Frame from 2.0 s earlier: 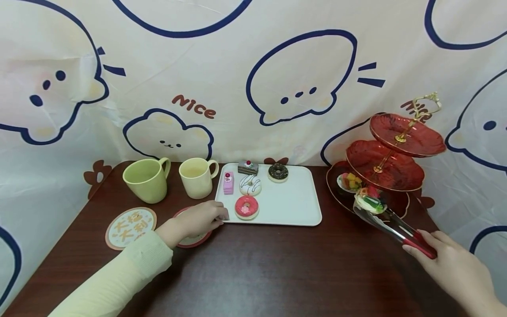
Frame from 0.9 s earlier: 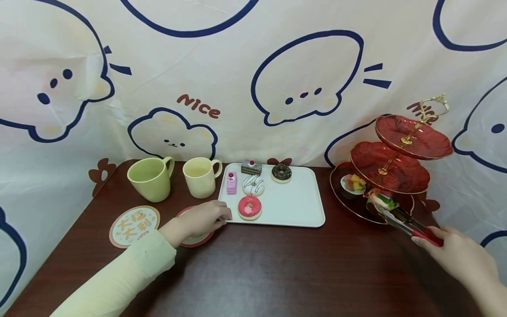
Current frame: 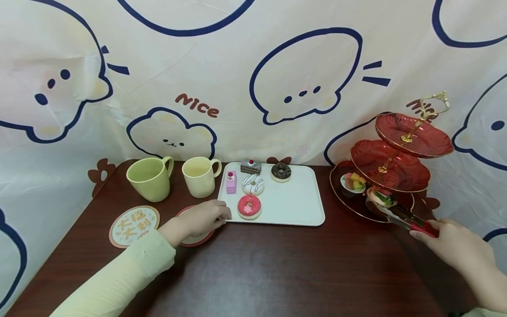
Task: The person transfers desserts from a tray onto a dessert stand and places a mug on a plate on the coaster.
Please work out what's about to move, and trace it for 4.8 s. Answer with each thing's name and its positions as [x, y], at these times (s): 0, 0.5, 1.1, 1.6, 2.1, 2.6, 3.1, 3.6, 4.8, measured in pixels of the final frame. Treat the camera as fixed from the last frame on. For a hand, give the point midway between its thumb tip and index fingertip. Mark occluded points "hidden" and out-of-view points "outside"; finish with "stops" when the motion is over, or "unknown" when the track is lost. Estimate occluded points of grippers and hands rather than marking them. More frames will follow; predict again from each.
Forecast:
metal tongs with red handles: [407, 218] [409, 219] [415, 220] [426, 225] [434, 237] [412, 236] [378, 221] [340, 196] [303, 181]
right hand: [417, 229] [419, 233] [424, 234] [439, 238] [444, 247] [424, 250] [387, 230] [348, 205] [312, 188]

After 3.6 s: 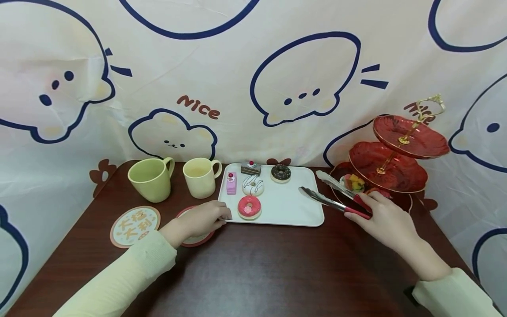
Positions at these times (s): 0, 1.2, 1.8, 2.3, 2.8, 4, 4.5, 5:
metal tongs with red handles: [339, 196] [303, 182] [298, 181] [298, 181] [301, 181] [337, 169] [368, 166] [393, 170]
chocolate donut: [280, 173] [280, 173] [280, 173] [279, 173] [280, 173] [311, 155] [340, 152] [365, 154]
right hand: [347, 205] [311, 189] [303, 187] [305, 187] [309, 187] [348, 179] [379, 178] [406, 182]

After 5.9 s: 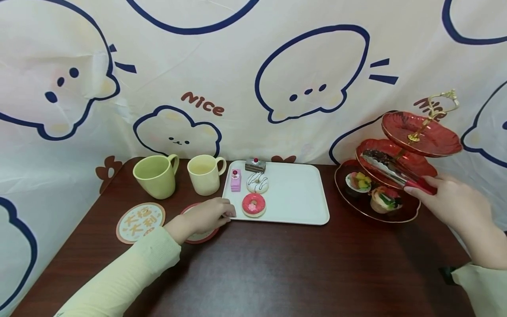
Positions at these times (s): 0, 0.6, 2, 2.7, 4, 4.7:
metal tongs with red handles: [400, 172] [398, 172] [392, 173] [371, 178] [300, 211] [287, 210]
right hand: [411, 185] [410, 185] [406, 187] [381, 187] [308, 217] [294, 214]

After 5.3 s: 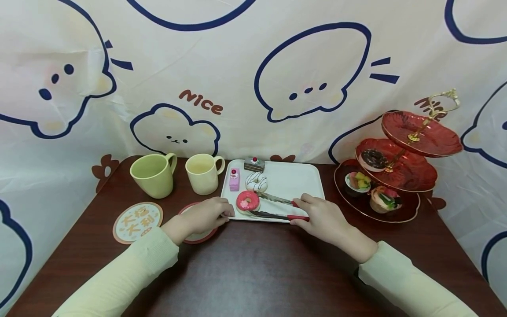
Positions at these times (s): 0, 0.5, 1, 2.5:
metal tongs with red handles: [280, 208] [288, 205] [303, 201] [407, 187]
pink frosted donut: [248, 202] [254, 198] [268, 192] [356, 160]
right hand: [287, 212] [296, 210] [312, 207] [414, 196]

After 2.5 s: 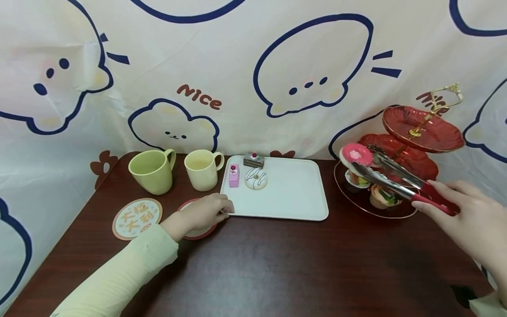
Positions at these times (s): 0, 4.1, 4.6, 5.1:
metal tongs with red handles: [408, 183] [453, 173] [448, 181] [441, 190]
pink frosted donut: [356, 156] [404, 154] stops
right hand: [415, 193] [468, 181] unknown

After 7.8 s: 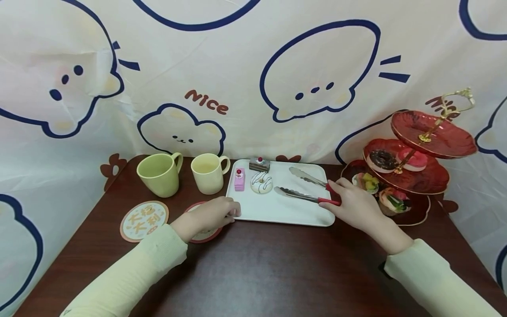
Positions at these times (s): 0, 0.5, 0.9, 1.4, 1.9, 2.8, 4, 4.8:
metal tongs with red handles: [312, 188] [295, 193] [288, 189] [284, 189] [286, 189] [306, 192] [369, 185] [429, 189]
white donut with chocolate drizzle: [261, 182] [261, 182] [261, 182] [261, 182] [262, 182] [277, 182] [330, 168] [385, 165]
right hand: [320, 194] [302, 198] [295, 195] [290, 195] [293, 194] [314, 196] [384, 198] [441, 198]

